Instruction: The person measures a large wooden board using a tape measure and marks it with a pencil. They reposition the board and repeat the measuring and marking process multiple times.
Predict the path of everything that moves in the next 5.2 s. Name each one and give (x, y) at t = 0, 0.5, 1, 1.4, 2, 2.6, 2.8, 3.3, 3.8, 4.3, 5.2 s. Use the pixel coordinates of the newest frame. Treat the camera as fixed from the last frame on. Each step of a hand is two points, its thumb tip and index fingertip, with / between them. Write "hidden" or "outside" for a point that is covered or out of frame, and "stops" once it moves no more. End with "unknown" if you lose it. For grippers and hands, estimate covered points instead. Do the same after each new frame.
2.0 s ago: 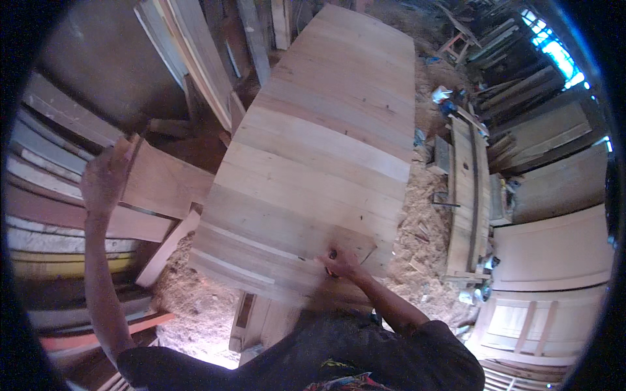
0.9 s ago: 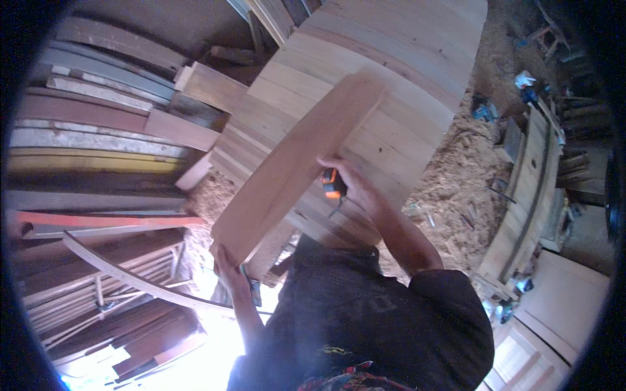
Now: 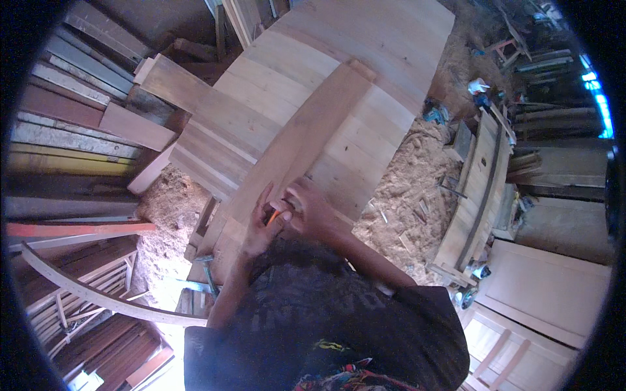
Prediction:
orange and black tape measure: (273, 214) (263, 229) (265, 226) (264, 217) (265, 217) (272, 214) (264, 224) (237, 245) (246, 246) (235, 249) (235, 245)
left hand: (287, 214)/(274, 187) (276, 231)/(267, 210) (279, 227)/(267, 210) (281, 221)/(269, 205) (287, 224)/(268, 199) (274, 206)/(278, 200) (267, 218)/(272, 213) (244, 243)/(244, 245) (253, 236)/(251, 239) (240, 241)/(239, 244) (239, 234)/(236, 239)
right hand: (281, 201)/(288, 191) (309, 201)/(308, 197) (303, 180)/(304, 177) (310, 169)/(311, 164) (305, 171)/(307, 166) (312, 166)/(313, 160) (346, 135)/(346, 131) (374, 81)/(375, 82) (367, 83)/(370, 82) (371, 122)/(372, 116) (350, 152)/(350, 146)

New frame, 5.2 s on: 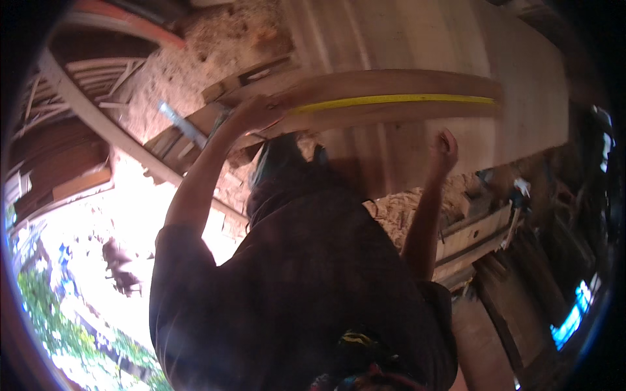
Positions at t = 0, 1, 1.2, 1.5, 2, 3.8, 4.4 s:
orange and black tape measure: (269, 117) (253, 133) (263, 126) (259, 130) (261, 132) (261, 131) (263, 127)
left hand: (284, 111)/(274, 112) (271, 123)/(265, 126) (283, 117)/(276, 121) (280, 120)/(269, 125) (281, 120)/(271, 124) (286, 120)/(273, 126) (287, 119)/(273, 124)
right hand: (435, 136)/(438, 132) (483, 98)/(483, 99) (502, 107)/(504, 105) (494, 97)/(496, 99) stops

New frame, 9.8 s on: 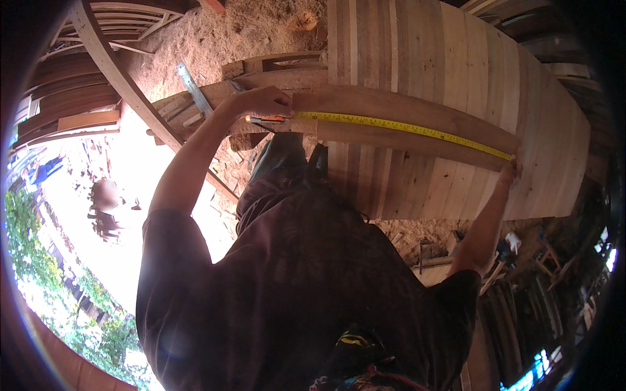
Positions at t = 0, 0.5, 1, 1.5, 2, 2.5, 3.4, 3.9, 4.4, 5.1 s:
orange and black tape measure: (271, 117) (271, 116) (270, 108) (267, 102) (276, 103) stops
left hand: (291, 115)/(285, 115) (292, 113)/(285, 112) (291, 106)/(281, 105) (287, 101)/(280, 103) (294, 103)/(285, 104) (297, 105)/(288, 106) (296, 106)/(289, 106) (297, 105)/(289, 106) (303, 106)/(289, 103) (306, 107)/(290, 100)
right hand: (511, 151)/(512, 156) (504, 164)/(507, 163) (426, 179)/(427, 177) (427, 175)/(428, 173) (430, 175)/(430, 172) stops

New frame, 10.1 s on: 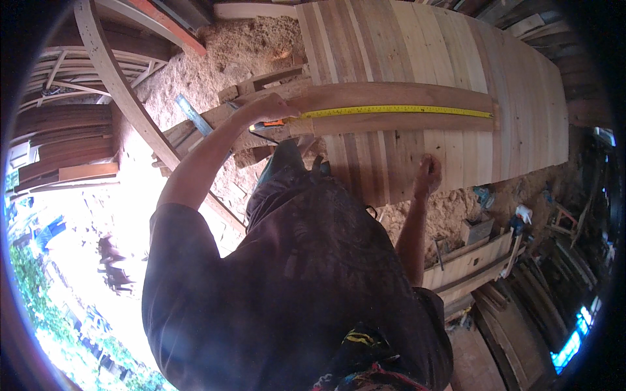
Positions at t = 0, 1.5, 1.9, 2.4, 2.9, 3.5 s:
wooden plank with tenon ends: (395, 107) (424, 117) (420, 56) (342, 6) stops
orange and black tape measure: (271, 123) (268, 88) (242, 81) (244, 93) (283, 131) (251, 222)
left hand: (297, 118)/(280, 121) (288, 67)/(295, 78) (247, 59)/(258, 63) (244, 75)/(252, 81) (283, 106)/(288, 112) (254, 215)/(258, 222)
right hand: (427, 156)/(427, 155) (435, 76)/(426, 89) outside outside/(380, 5) (389, 141)/(386, 140) (270, 144)/(268, 138)

